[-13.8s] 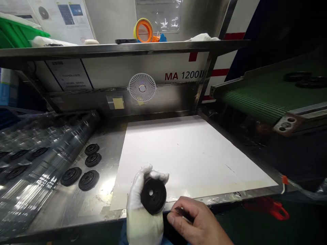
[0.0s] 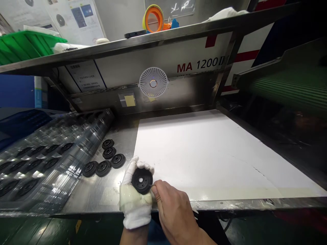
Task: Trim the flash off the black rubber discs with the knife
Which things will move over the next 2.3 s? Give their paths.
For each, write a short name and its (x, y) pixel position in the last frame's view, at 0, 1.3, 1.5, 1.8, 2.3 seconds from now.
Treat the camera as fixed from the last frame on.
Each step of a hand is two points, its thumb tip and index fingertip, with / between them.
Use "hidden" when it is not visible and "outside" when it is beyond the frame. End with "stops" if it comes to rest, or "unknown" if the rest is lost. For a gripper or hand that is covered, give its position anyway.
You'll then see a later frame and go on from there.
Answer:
white utility knife: (154, 186) (169, 203) (171, 200) (173, 200) (173, 198)

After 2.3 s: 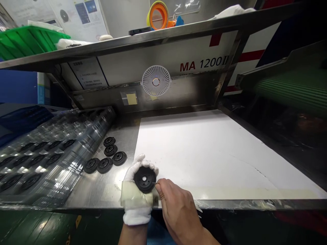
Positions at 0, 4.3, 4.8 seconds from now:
black rubber disc: (145, 180) hidden (108, 152)
black rubber disc: hidden outside (243, 111)
left hand: (140, 162)/(140, 157) outside unknown

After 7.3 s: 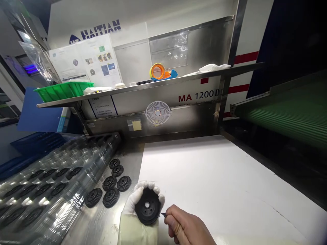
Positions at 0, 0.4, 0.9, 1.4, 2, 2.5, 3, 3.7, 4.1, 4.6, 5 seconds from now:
black rubber disc: (148, 206) (151, 214) (148, 217) (147, 218) (147, 222) (148, 222) (144, 223) (147, 226) (145, 228) (147, 229) (145, 227)
white utility knife: (165, 215) (165, 215) (163, 221) (159, 229) (160, 227) (159, 233) (152, 240) (154, 242) (159, 237) (158, 237) (152, 244)
left hand: (140, 181)/(144, 180) (149, 184)/(147, 189) (144, 192)/(143, 194) (141, 196)/(142, 194) (140, 198)/(143, 192) (141, 203)/(146, 189) (138, 201)/(138, 191) (140, 206)/(139, 192) (141, 203)/(143, 196) (140, 210)/(144, 196) (140, 204)/(140, 195)
right hand: (168, 212)/(172, 231) (167, 216)/(169, 229) (163, 225)/(167, 242) (161, 230)/outside (164, 231)/outside (162, 236)/outside (157, 244)/outside outside (163, 239)/outside (162, 241)/outside outside

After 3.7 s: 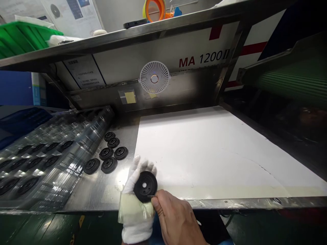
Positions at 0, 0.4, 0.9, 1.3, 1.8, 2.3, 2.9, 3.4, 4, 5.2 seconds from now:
white utility knife: (153, 197) (157, 193) (157, 194) (151, 199) (156, 197) (159, 192) (160, 191) (158, 196) (155, 202) (156, 202)
left hand: (138, 171)/(136, 160) (139, 169)/(141, 163) (138, 175)/(142, 163) (138, 170)/(137, 162) (139, 169)/(139, 162) (139, 172)/(142, 165) (140, 174)/(143, 164) (140, 171)/(138, 166) (140, 173)/(139, 168) (144, 171)/(145, 166)
right hand: (156, 200)/(158, 210) (161, 195)/(163, 205) (160, 196)/(162, 207) (155, 202)/(157, 212) (158, 199)/(159, 209) (162, 196)/(164, 206) (163, 196)/(164, 206) (162, 198)/(163, 208) (160, 203)/(161, 213) (161, 204)/(163, 214)

